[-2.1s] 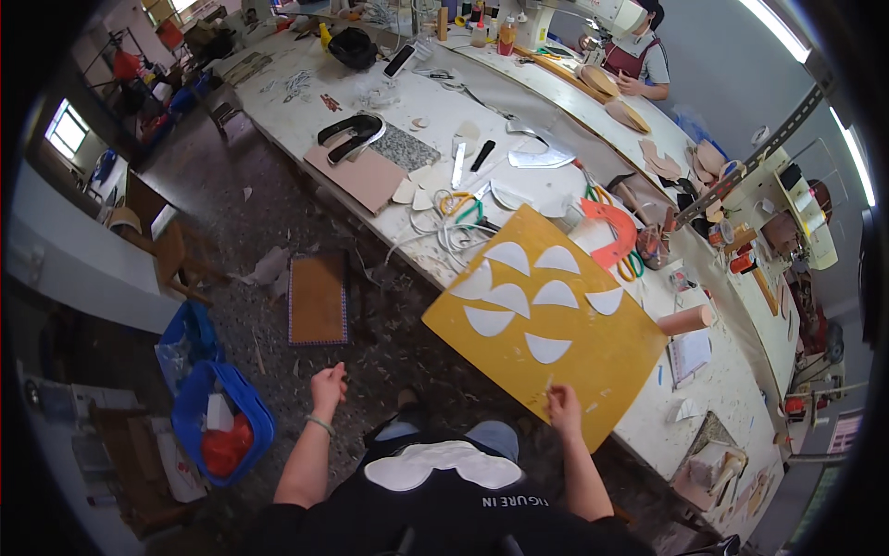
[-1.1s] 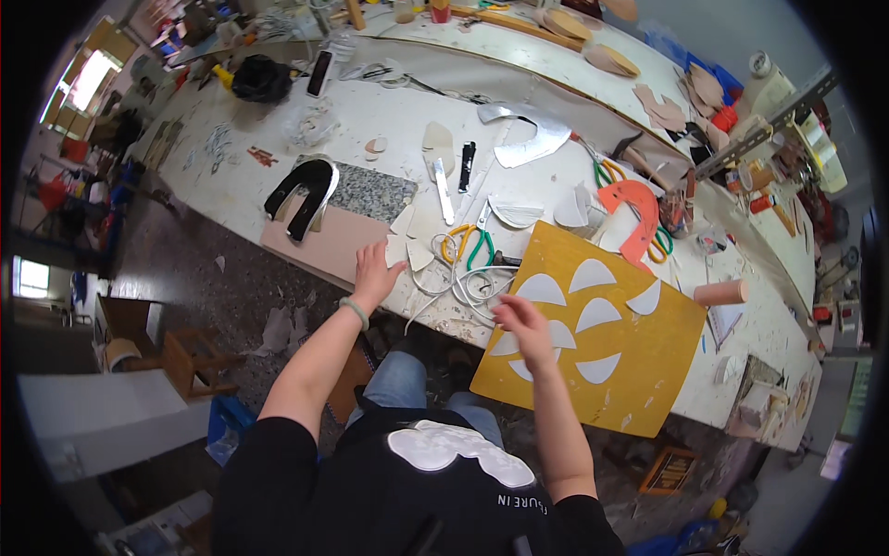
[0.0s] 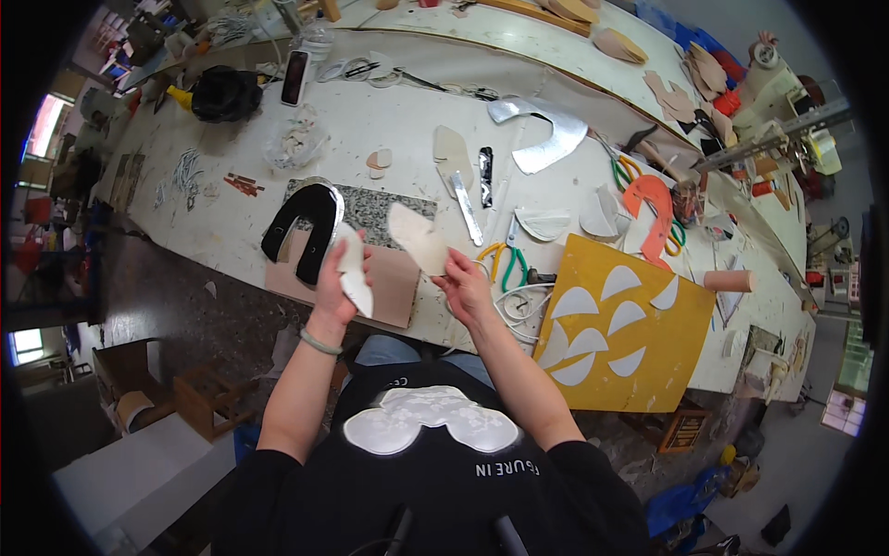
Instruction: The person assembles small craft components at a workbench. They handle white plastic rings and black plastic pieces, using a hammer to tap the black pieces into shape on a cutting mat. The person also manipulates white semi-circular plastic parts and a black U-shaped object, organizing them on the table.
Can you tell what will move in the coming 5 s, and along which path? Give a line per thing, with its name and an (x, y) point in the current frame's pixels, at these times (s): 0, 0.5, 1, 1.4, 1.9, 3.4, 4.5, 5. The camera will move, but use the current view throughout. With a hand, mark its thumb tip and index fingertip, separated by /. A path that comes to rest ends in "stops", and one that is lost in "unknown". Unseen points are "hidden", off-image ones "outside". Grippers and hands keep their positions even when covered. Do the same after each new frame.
beige notched fabric piece: (353, 271) (370, 294) (359, 276) (363, 262) (376, 255) (368, 250) (368, 250) (376, 253)
beige notched fabric piece: (418, 239) (400, 257) stops
thin white tape ring: hidden hidden hidden hidden hidden (319, 98) (410, 281) (443, 310)
coiled white cord: (520, 309) (520, 309) (480, 304) (493, 313) (495, 312) stops
left hand: (340, 242)/(363, 233) (357, 275)/(362, 267) (351, 266)/(356, 255) (358, 250)/(365, 243) (367, 246)/(374, 238) (306, 180)/(302, 163) (374, 272)/(389, 284) (394, 262)/(380, 247)
right hand: (447, 260)/(440, 249) (504, 247)/(508, 246) (477, 299)/(483, 296) (477, 326)/(494, 313) (495, 330)/(521, 320) (330, 104)/(328, 98) (359, 292)/(359, 244) (407, 289)/(410, 288)

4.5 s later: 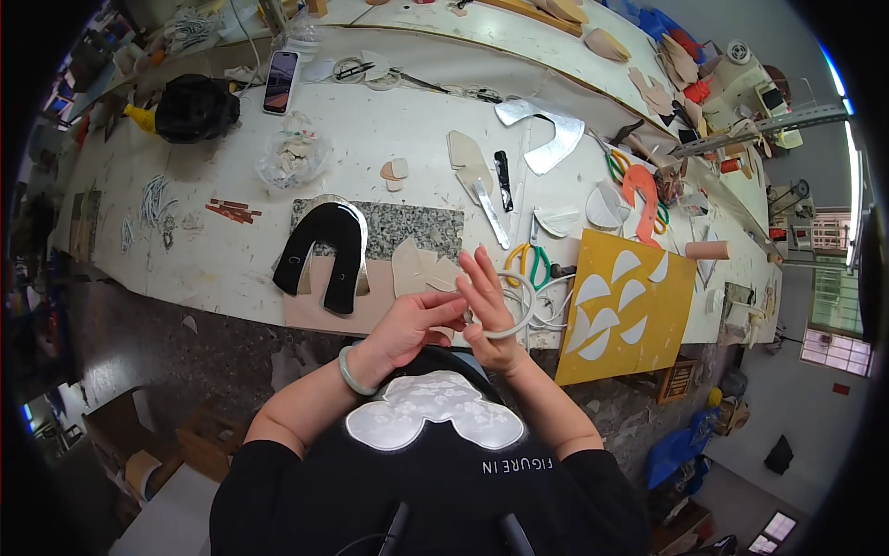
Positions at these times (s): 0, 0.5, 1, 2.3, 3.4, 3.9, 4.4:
beige notched fabric piece: (408, 268) (413, 269) (412, 276) (430, 315) (399, 233) (400, 212) (400, 212)
beige notched fabric piece: (440, 271) (440, 271) (440, 271) (440, 271) (440, 271) (435, 271) (490, 291)
thin white tape ring: (503, 304) (507, 320) (496, 316) (492, 296) (530, 372) (480, 294) (547, 311)
left hand: (452, 298)/(465, 307) (430, 276)/(410, 262) (420, 272)/(398, 244) (421, 260)/(436, 252) (412, 203)/(408, 181) (424, 283)/(418, 290) (469, 283)/(475, 272)
right hand: (465, 326)/(453, 278) (468, 305)/(470, 303) (460, 298)/(456, 294) (443, 273)/(439, 264) (482, 371)/(499, 353) (448, 285)/(463, 280) (493, 317)/(487, 308)

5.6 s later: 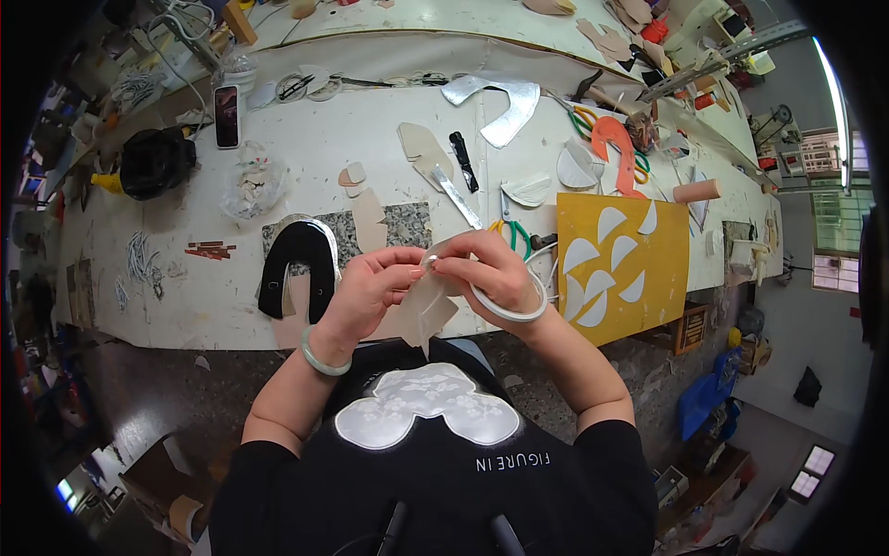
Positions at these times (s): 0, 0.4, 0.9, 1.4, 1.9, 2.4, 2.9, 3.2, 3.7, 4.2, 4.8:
beige notched fabric piece: (426, 306) (421, 284) (373, 228) (369, 222) stops
beige notched fabric piece: (424, 156) (424, 156) (424, 156) (424, 156) (424, 156) (424, 156) (424, 156) (422, 162) (411, 210) (386, 273) (384, 312)
thin white tape ring: (508, 296) (511, 304) (565, 348) (524, 326) (518, 318) (512, 321) (528, 337) (527, 345) (527, 319) (482, 249) (467, 266)
stack of black U-shaped pieces: (299, 260) (299, 260) (299, 260) (304, 261) (300, 266) (288, 269) (279, 266) stops
translucent backing film: hidden (447, 325) (483, 363) (434, 341) (443, 327) (448, 332) (466, 337) (468, 339) (469, 329) (398, 295) (370, 335)
left hand: (415, 263)/(430, 257) (402, 240)/(414, 241) (360, 215)/(350, 197) (305, 258)/(277, 220) (299, 250)/(284, 228) (276, 252)/(258, 233) (411, 173)/(420, 149) (417, 156)/(430, 153) (384, 210)/(394, 200) (394, 252)/(402, 219) (389, 257)/(395, 245)
right hand: (458, 273)/(442, 264) (465, 292)/(458, 287) (519, 349)/(522, 342) (476, 333)/(481, 324) (473, 322)/(478, 309) (464, 325)/(471, 313) (482, 333)/(490, 324) (483, 337)/(491, 329) (481, 321)/(486, 312) (415, 270)/(406, 259) (402, 248)/(387, 229)

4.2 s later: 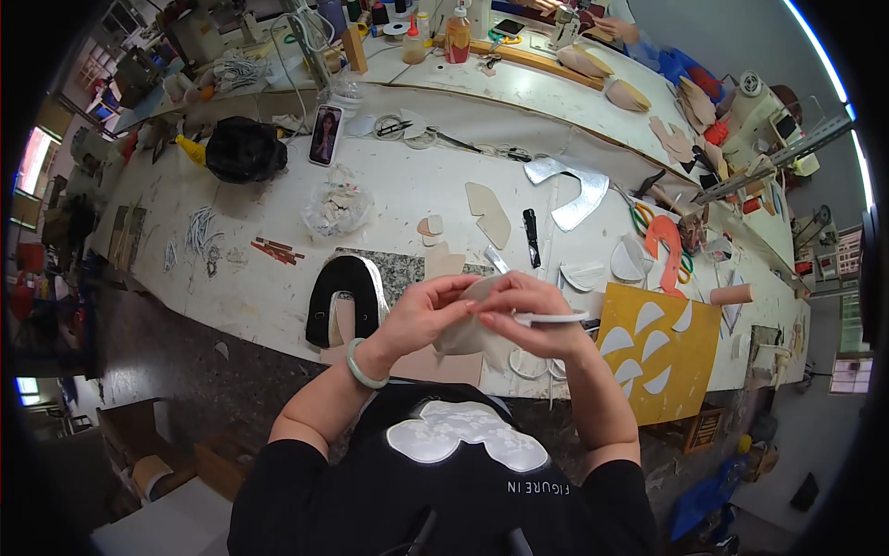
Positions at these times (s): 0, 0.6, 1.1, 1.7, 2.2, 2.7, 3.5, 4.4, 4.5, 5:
beige notched fabric piece: (467, 320) (458, 350) (452, 356) (449, 338) (456, 339) (441, 370) (436, 285) (479, 298) (476, 300) (466, 301)
thin white tape ring: (549, 318) (534, 329) (535, 339) (533, 322) (528, 321) (521, 350) (592, 419) (530, 342) (531, 342) (531, 353)
translucent backing film: (469, 341) (436, 368) (430, 356) (432, 358) (432, 363) (415, 367) (528, 406) hidden hidden hidden
left hand: (471, 305)/(483, 278) (467, 307)/(473, 299) (446, 309)/(464, 299) (445, 301)/(455, 288) (447, 315)/(458, 303) (441, 301)/(457, 304) (426, 255)/(425, 260) (465, 262)/(466, 266) (466, 265)/(466, 267) (460, 257)/(457, 260)
right hand: (490, 324)/(484, 313) (482, 303)/(476, 283) (474, 326)/(460, 308) (470, 313)/(461, 300) (472, 300)/(465, 285) (467, 332)/(459, 330) (546, 415)/(550, 410) (496, 316)/(505, 314) (496, 314)/(505, 313) (497, 329)/(509, 326)

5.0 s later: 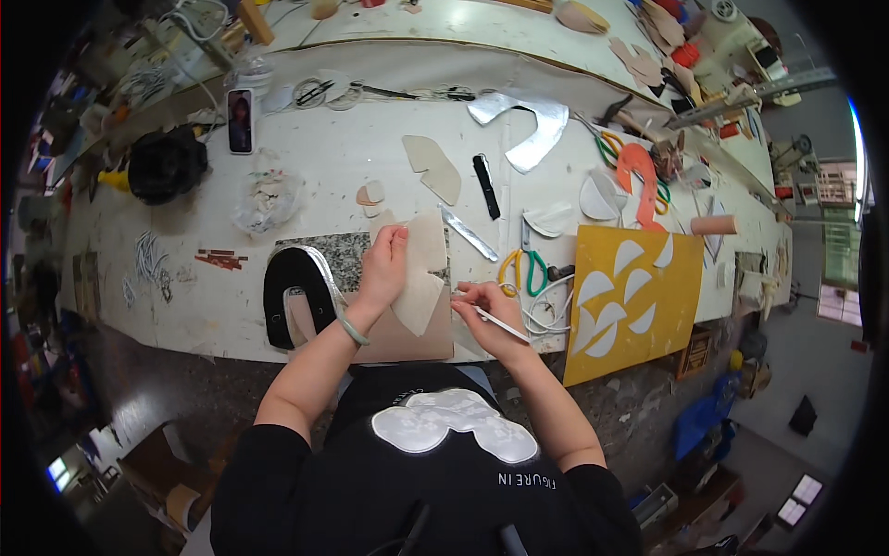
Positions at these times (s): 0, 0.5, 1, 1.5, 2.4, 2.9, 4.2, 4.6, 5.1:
beige notched fabric piece: (421, 272) (427, 270) (409, 274) (391, 262) stops
beige notched fabric piece: (432, 168) (432, 168) (432, 168) (437, 172) (422, 284) (403, 362) (392, 372) (408, 369) (401, 378)
thin white tape ring: (500, 324) (497, 314) (546, 313) (542, 374) (536, 294) (512, 306) (501, 368) (499, 349) (497, 365)
translucent backing film: hidden hidden hidden hidden (451, 332) (426, 371) (406, 396) (411, 396) (383, 399)
left hand: (403, 230)/(402, 231) (441, 264)/(425, 233) (421, 286)/(407, 235) (443, 164)/(430, 142) (429, 258)/(453, 229) (411, 308)/(432, 286) (386, 312)/(415, 307) (402, 325)/(418, 308) (367, 320)/(399, 305)
right hand: (458, 303)/(471, 297) (458, 291)/(469, 290) (508, 292)/(516, 293) (503, 362)/(517, 357) (459, 311)/(460, 299) (432, 316)/(422, 295) (433, 346)/(408, 345) (427, 318)/(401, 311) (426, 338)/(391, 336)

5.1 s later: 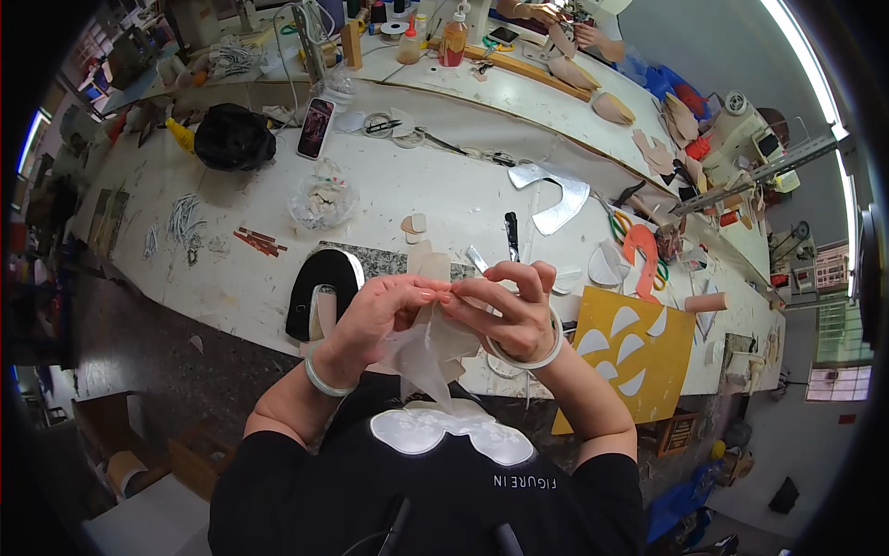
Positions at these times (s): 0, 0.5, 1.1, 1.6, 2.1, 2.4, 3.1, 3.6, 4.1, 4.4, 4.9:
beige notched fabric piece: (444, 341) (443, 345) (444, 349) (437, 314) (378, 237) (430, 278) stops
thin white tape ring: (525, 341) (530, 350) (536, 357) (527, 353) (599, 417) (562, 401) (657, 388) (636, 452) (564, 382) (512, 332) (504, 295)
translucent backing film: (422, 360) (410, 362) (404, 367) (401, 365) (501, 402) (502, 410) (486, 392) hidden hidden hidden hidden
left hand: (424, 291)/(450, 288) (423, 300)/(449, 296) (433, 302)/(453, 302) (429, 272)/(441, 270) (363, 195)/(369, 196) (434, 244)/(421, 234) (503, 386)/(501, 390) (528, 485)/(547, 485) (510, 348)/(520, 329) (491, 344)/(498, 328) (461, 308)/(468, 294)
right hand: (468, 316)/(448, 299) (464, 333)/(450, 316) (464, 346)/(452, 332) (466, 338)/(462, 334) (542, 418)/(544, 412) (510, 397)/(515, 386) (612, 379)/(620, 367) (627, 412)/(623, 397) (533, 358)/(525, 314) (540, 298)/(486, 260) (532, 255)/(482, 257)

